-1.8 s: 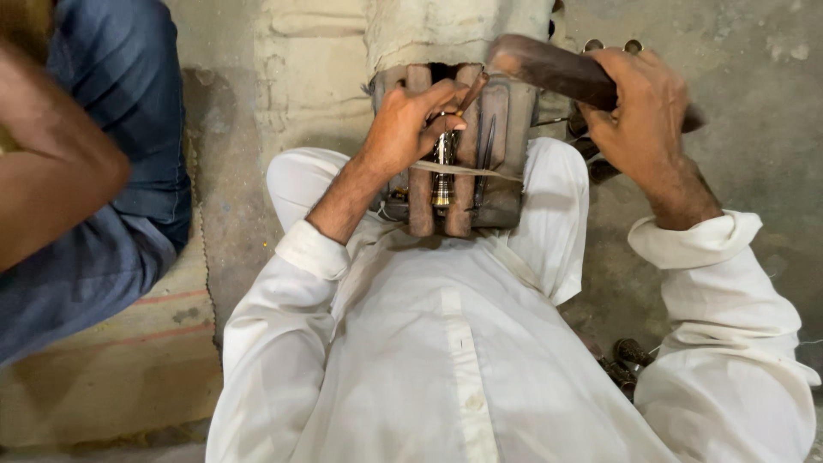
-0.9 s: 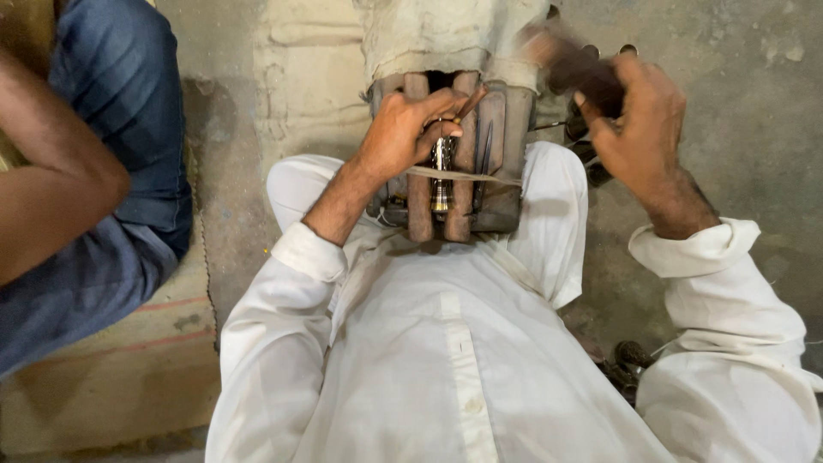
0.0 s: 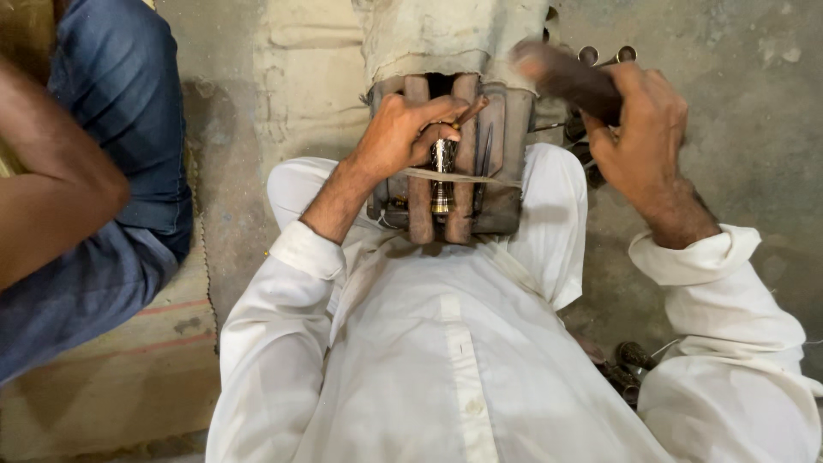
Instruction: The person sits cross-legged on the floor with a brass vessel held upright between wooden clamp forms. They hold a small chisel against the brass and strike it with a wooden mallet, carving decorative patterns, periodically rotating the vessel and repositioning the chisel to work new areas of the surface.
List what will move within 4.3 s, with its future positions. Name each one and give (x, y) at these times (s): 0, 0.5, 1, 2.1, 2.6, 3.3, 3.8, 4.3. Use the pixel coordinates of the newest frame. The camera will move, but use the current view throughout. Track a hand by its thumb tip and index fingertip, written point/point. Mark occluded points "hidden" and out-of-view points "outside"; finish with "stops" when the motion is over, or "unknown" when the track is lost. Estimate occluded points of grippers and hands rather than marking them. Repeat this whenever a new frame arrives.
dark wooden mallet stick: (595, 91) (579, 115) (553, 136) (598, 108) (595, 124) (583, 125) (583, 107) (587, 104)
small chisel: (468, 112) (441, 90) (468, 109) (472, 113) (472, 115) (468, 96) (479, 103) (481, 102)
left hand: (457, 132)/(466, 102) (446, 112)/(448, 80) (461, 130)/(465, 100) (461, 131)/(467, 104) (446, 130)/(466, 108) (465, 122)/(466, 91) (469, 128)/(473, 92) (470, 128)/(474, 93)
right hand: (593, 113)/(601, 95) (563, 138)/(578, 110) (534, 155)/(538, 131) (581, 126)/(598, 104) (587, 135)/(599, 107) (567, 144)/(581, 116) (559, 122)/(579, 95) (567, 126)/(583, 100)

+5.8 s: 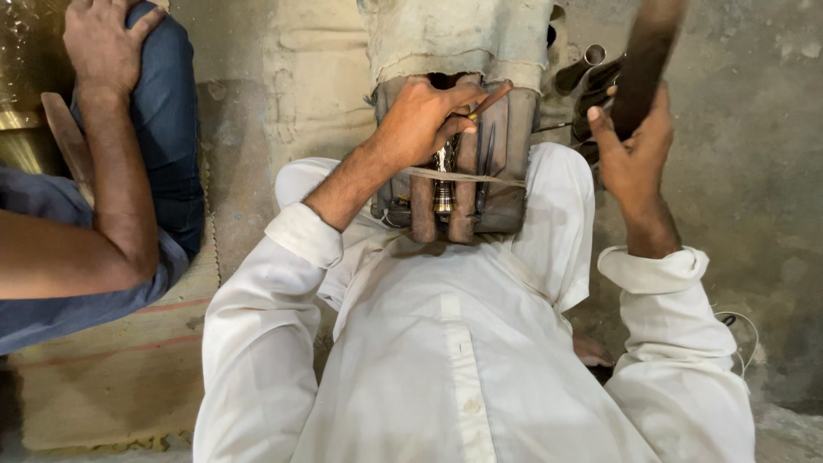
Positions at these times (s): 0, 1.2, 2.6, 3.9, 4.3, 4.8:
dark wooden mallet stick: (639, 80) (586, 95) (581, 75) (610, 87) (576, 106) (585, 82)
small chisel: (486, 103) (459, 101) (458, 104) (449, 102) (459, 108) (451, 105)
left hand: (477, 127)/(483, 93) (460, 128)/(458, 97) (457, 131)/(452, 95) (453, 128)/(444, 96) (458, 137)/(456, 106) (456, 133)/(451, 99)
right hand: (585, 118)/(608, 92) (558, 119)/(578, 87) (581, 90)/(581, 69) (590, 103)/(591, 76) (566, 124)/(575, 100) (577, 99)/(578, 74)

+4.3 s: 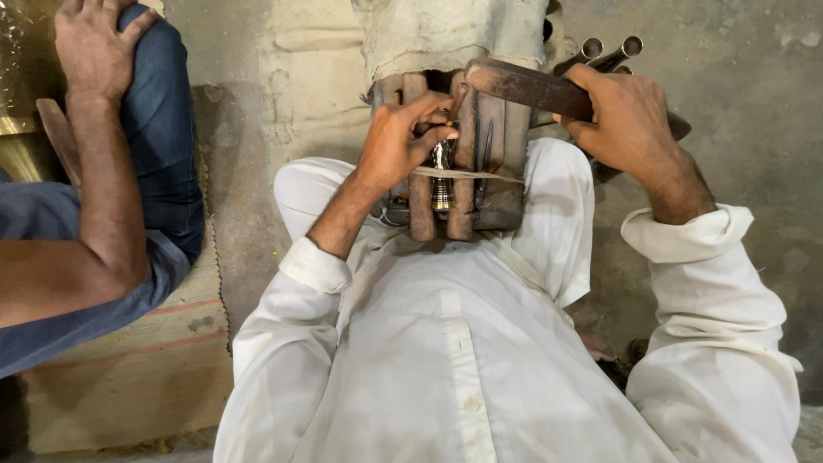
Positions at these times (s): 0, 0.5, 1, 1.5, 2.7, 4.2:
dark wooden mallet stick: (574, 100) (582, 75) (590, 82) (585, 87) (587, 97) (579, 108)
small chisel: (457, 104) (448, 102) (468, 110) (468, 108) (470, 108) (469, 117)
right hand: (564, 119)/(572, 94) (575, 93)/(575, 68) (573, 102)/(589, 79) (581, 111)/(585, 85) (579, 109)/(592, 87) (571, 115)/(584, 94)

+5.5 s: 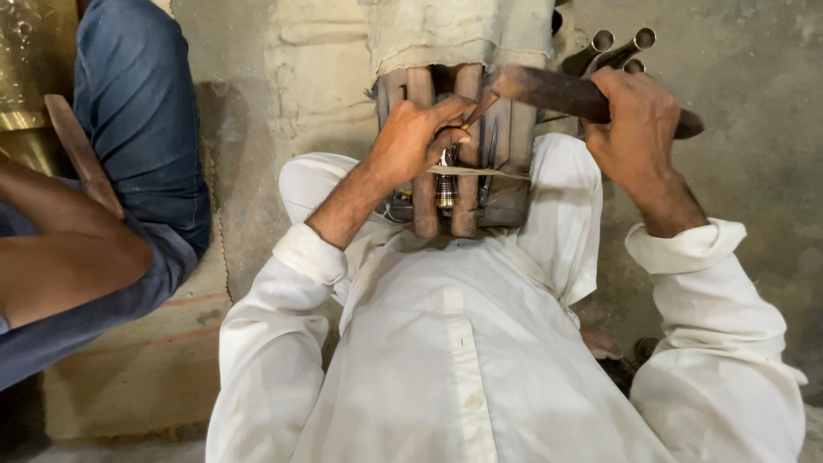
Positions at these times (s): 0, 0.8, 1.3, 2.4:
dark wooden mallet stick: (594, 102) (607, 94) (574, 138) (586, 139)
right hand: (581, 106)/(596, 87) (592, 122)/(603, 93) (549, 162)/(557, 140) (575, 161)/(584, 132)

